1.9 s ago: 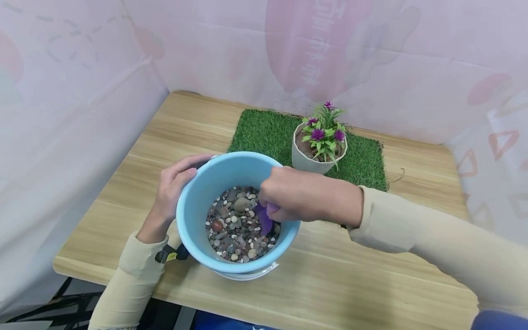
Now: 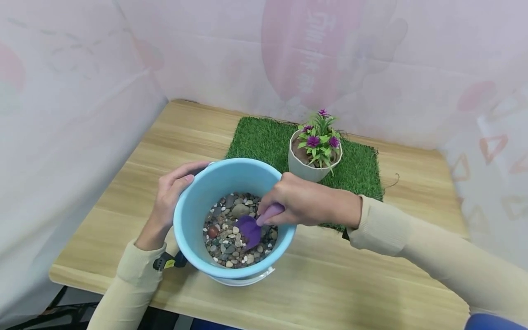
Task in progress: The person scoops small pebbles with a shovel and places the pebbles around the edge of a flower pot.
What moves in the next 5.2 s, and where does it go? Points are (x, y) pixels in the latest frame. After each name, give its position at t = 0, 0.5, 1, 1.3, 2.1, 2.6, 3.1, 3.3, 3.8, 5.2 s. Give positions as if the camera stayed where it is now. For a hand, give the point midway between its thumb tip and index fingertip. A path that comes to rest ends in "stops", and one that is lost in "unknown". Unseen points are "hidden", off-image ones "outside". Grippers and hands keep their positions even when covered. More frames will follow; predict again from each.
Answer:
purple shovel with pink handle: (259, 223) (256, 225) (249, 225) (243, 225) (244, 221) (254, 213) (268, 208) (273, 205) (288, 203) (337, 192)
scoop of small pebbles: hidden hidden hidden hidden (212, 237) (215, 228) (227, 219) (233, 214) (244, 210) (293, 187)
right hand: (254, 221) (250, 226) (244, 225) (239, 227) (249, 213) (267, 204) (285, 198) (291, 197) (308, 197) (362, 189)

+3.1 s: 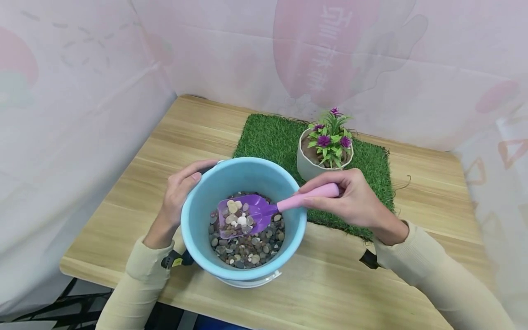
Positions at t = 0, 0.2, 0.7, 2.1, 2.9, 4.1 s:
purple shovel with pink handle: (277, 208) (283, 206) (298, 204) (349, 194) (380, 188) (403, 179)
scoop of small pebbles: (236, 218) (242, 214) (253, 211) (303, 188) (336, 176) (365, 163)
right hand: (295, 198) (302, 198) (319, 199) (375, 192) (407, 191) (424, 184)

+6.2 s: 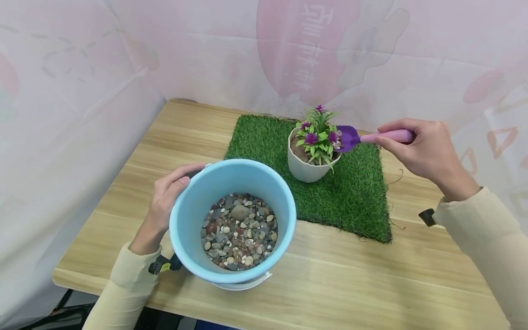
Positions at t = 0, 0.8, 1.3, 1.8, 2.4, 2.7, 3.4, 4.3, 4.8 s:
purple shovel with pink handle: (365, 138) (361, 135) (359, 135) (359, 133) (359, 134) (360, 133) (363, 137) (379, 151) (348, 171)
right hand: (368, 139) (356, 140) (354, 139) (352, 139) (353, 141) (354, 139) (359, 143) (399, 156) (377, 172)

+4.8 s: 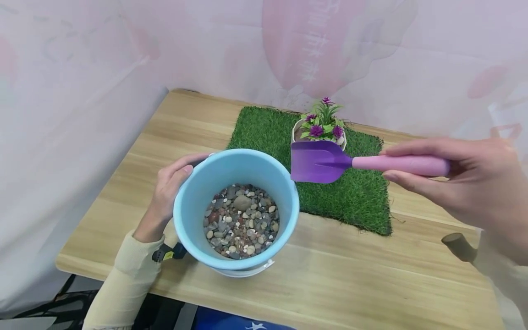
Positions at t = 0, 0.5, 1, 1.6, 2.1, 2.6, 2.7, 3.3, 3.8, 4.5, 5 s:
purple shovel with pink handle: (356, 162) (314, 172) (290, 181) (275, 195) (259, 201) (247, 202) (248, 203) (243, 210) (241, 211) stops
right hand: (385, 164) (336, 174) (299, 185) (275, 198) (255, 203) (245, 204) (245, 206) (241, 210) (238, 211) (239, 213) (240, 206)

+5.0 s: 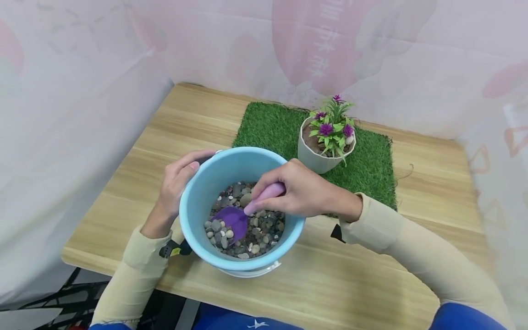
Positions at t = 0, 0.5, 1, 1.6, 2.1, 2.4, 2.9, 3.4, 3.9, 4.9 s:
purple shovel with pink handle: (247, 212) (255, 205) (273, 196) (294, 196) (308, 200) (320, 199) (348, 195) (358, 191) (358, 189) (334, 172)
scoop of small pebbles: (219, 232) (215, 227) (229, 212) (248, 203) (261, 202) (272, 198) (300, 185) (314, 176) (318, 172) (305, 151)
right hand: (247, 206) (264, 195) (288, 184) (311, 189) (328, 197) (342, 198) (372, 196) (383, 193) (378, 194) (348, 178)

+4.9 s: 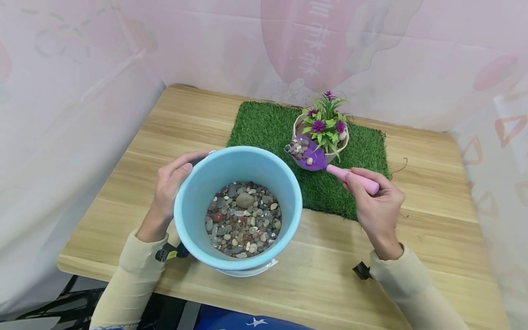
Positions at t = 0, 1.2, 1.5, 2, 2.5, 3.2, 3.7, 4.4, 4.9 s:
purple shovel with pink handle: (328, 168) (325, 153) (322, 152) (323, 152) (322, 153) (326, 158) (334, 168) (293, 191) (273, 199)
scoop of small pebbles: (299, 148) (307, 136) (308, 138) hidden hidden hidden hidden hidden hidden
right hand: (342, 173) (334, 156) (332, 155) (335, 155) (334, 158) (341, 164) (354, 177) (308, 194) (274, 203)

